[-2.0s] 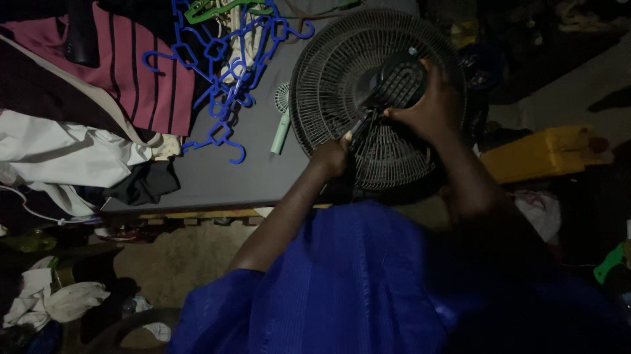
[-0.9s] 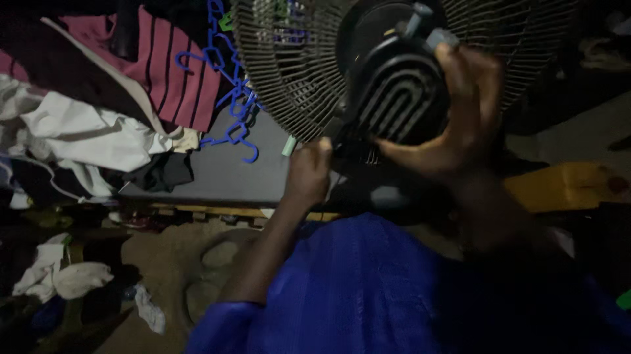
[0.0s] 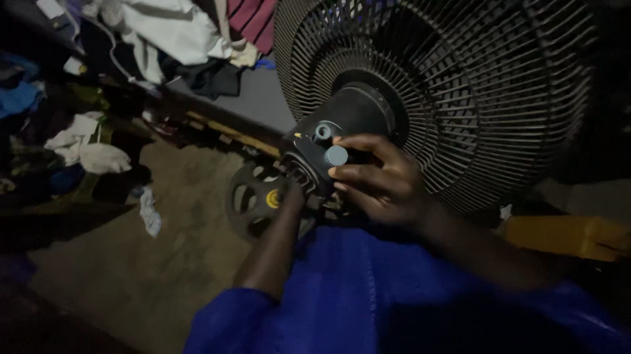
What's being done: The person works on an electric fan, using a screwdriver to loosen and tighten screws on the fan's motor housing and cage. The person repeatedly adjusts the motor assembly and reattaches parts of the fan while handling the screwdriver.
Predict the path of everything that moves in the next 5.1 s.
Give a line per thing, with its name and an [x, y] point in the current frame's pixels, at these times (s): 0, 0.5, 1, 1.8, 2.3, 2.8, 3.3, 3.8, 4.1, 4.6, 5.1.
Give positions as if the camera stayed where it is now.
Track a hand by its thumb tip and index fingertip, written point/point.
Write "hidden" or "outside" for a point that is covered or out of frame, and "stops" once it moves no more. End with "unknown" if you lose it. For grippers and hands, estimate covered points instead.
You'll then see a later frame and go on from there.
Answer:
black pedestal fan: [404, 108] [324, 165] [291, 205] [269, 220] [269, 213] [260, 225] [263, 214] [266, 207] [267, 209] [266, 213] [277, 205]
gray fan knob: [336, 155] [257, 223] hidden hidden [231, 221] [222, 283] hidden hidden hidden hidden hidden
left hand: [303, 166]/[318, 162] [273, 195]/[297, 180] [240, 218]/[268, 194] [252, 265]/[214, 229] [259, 259]/[221, 224] [219, 260]/[237, 250] [251, 262]/[214, 219] [256, 259]/[220, 219] [256, 256]/[220, 221] [262, 251]/[219, 219] [263, 256]/[221, 220]
right hand: [334, 187]/[334, 170] [257, 230]/[260, 219] [219, 261]/[239, 230] [229, 253]/[251, 249] [222, 237]/[244, 211] [214, 303]/[215, 275] [237, 231]/[252, 223] [238, 230]/[246, 217] [247, 228]/[231, 218] [237, 232]/[246, 211] [284, 227]/[283, 235]

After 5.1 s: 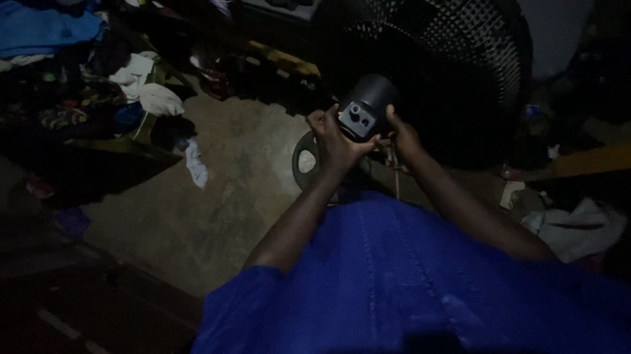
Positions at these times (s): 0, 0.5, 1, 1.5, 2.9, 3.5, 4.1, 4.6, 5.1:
black pedestal fan: [402, 75] [405, 77] [399, 77] [402, 74] [394, 76] stops
dark-handled screwdriver: [395, 167] [389, 161] [395, 156] [386, 152] [383, 154] [383, 148] [385, 147] [382, 149] [383, 152]
left hand: [375, 141]/[332, 105] [370, 145]/[329, 107] [366, 145]/[326, 105] [367, 141]/[329, 104] [375, 146]/[329, 114] [376, 146]/[332, 117] [378, 148]/[333, 123] [381, 147]/[331, 120] [381, 146]/[334, 118]
right hand: [394, 112]/[383, 129] [382, 103]/[365, 121] [396, 98]/[371, 124] [400, 93]/[369, 109] [391, 100]/[384, 101] [395, 93]/[377, 100] [397, 89]/[374, 99] [395, 92]/[375, 100] [390, 97]/[378, 101]

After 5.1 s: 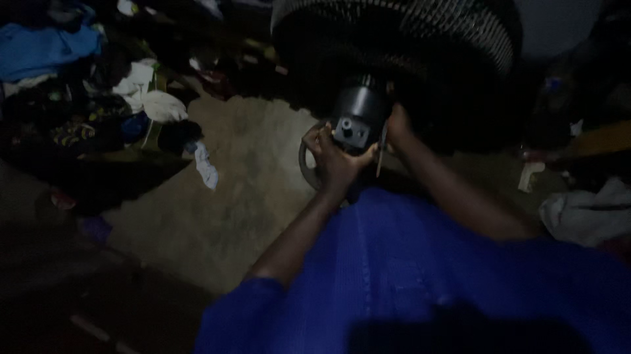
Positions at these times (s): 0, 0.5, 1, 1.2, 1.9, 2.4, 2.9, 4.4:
dark-handled screwdriver: [382, 148] [395, 170] [391, 166] [391, 162] [383, 158] [401, 160] [380, 173] [471, 82]
left hand: [376, 145]/[325, 120] [331, 113]/[329, 118] [343, 95]/[352, 100] [331, 97]/[343, 100] [347, 111]/[349, 104] [343, 115]/[342, 108] [337, 116]/[343, 111] [350, 123]/[341, 104]
right hand: [384, 91]/[374, 94] [376, 115]/[372, 127] [373, 110]/[372, 115] [380, 104]/[368, 112] [380, 102]/[368, 107] [380, 101]/[381, 110] [362, 126]/[361, 126] [461, 75]/[448, 105]

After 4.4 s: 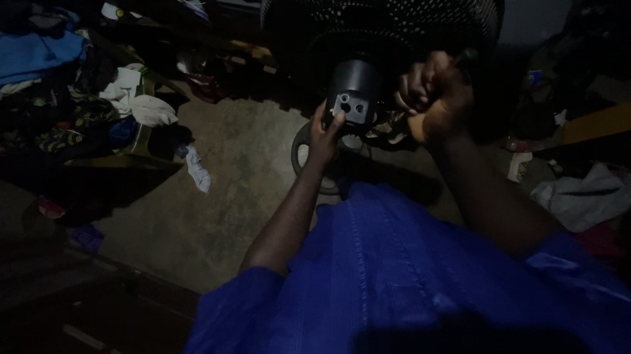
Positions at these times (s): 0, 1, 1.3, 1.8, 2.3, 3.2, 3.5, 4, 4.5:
black pedestal fan: [370, 54] [368, 55] [371, 55] [369, 55] [369, 56] [373, 56] [369, 64] [370, 62] [354, 63]
dark-handled screwdriver: [456, 65] [405, 55] [379, 110] [379, 115] [393, 108] hidden hidden hidden hidden
left hand: [341, 116]/[332, 98] [345, 116]/[337, 100] [342, 114]/[330, 100] [349, 118]/[334, 98] [348, 117]/[335, 99] [325, 115]/[311, 105] [317, 123]/[306, 117] [345, 131]/[338, 130] [326, 115]/[321, 115]
right hand: [445, 59]/[435, 90] [382, 56]/[391, 68] [370, 99]/[371, 108] [370, 100]/[360, 111] [375, 103]/[377, 104] [423, 146]/[425, 143] [457, 68]/[455, 68] [397, 49]/[384, 62] [424, 44]/[425, 54]

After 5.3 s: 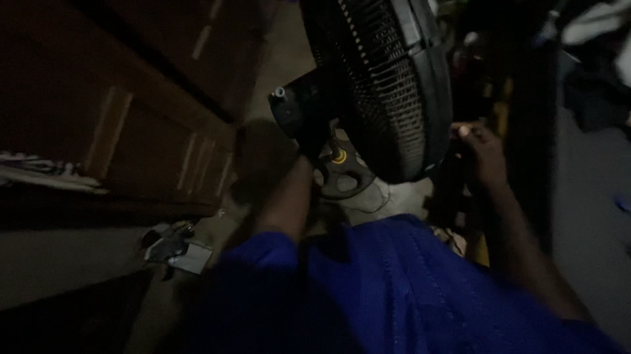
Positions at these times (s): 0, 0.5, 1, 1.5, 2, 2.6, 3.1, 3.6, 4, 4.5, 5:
black pedestal fan: [365, 88] [285, 57] [238, 81] [252, 83] [238, 86] [233, 89] [235, 96] [242, 88] [251, 90] [246, 87] [240, 88]
left hand: [310, 117]/[317, 116] [275, 125]/[283, 125] [247, 147]/[258, 146] [229, 118]/[245, 121] [247, 117]/[256, 121] [232, 113]/[247, 122] [236, 113]/[249, 120] [246, 120]/[254, 127] [248, 118]/[258, 126] [242, 119]/[250, 127] [248, 127]/[253, 126]
right hand: [460, 126]/[451, 128] [338, 80]/[350, 1] [307, 36]/[304, 10] [261, 124]/[258, 132] [267, 109]/[273, 122] [264, 124]/[266, 136] [256, 108]/[261, 119] [266, 120]/[268, 128] [269, 124]/[270, 126] [266, 126]/[270, 130] [258, 117]/[263, 125]

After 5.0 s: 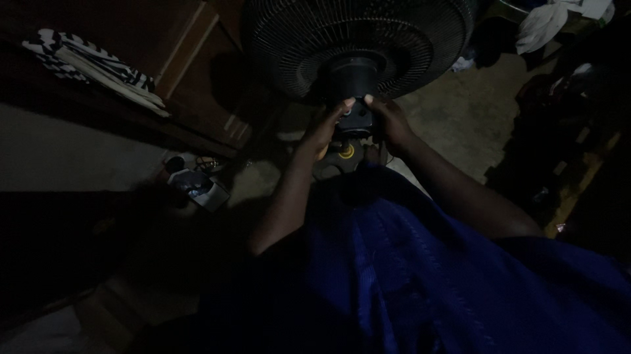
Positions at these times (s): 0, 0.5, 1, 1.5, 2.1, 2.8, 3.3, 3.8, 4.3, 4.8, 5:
left hand: [350, 103]/[343, 99] [353, 101]/[336, 95] [349, 101]/[325, 97] [349, 103]/[340, 99] [361, 63]/[347, 70] [358, 60]/[343, 67] [355, 59]/[331, 57] [361, 62]/[342, 61] [360, 59]/[340, 60] [357, 62]/[338, 60] [341, 57]/[328, 63]
right hand: [368, 96]/[360, 103] [364, 99]/[360, 101] [363, 99]/[359, 99] [363, 106]/[363, 109] [361, 109]/[360, 110] [362, 109]/[361, 108] [364, 103]/[360, 107] [364, 113]/[366, 105] [365, 106]/[360, 107] [361, 111]/[364, 107] [367, 106]/[362, 106]

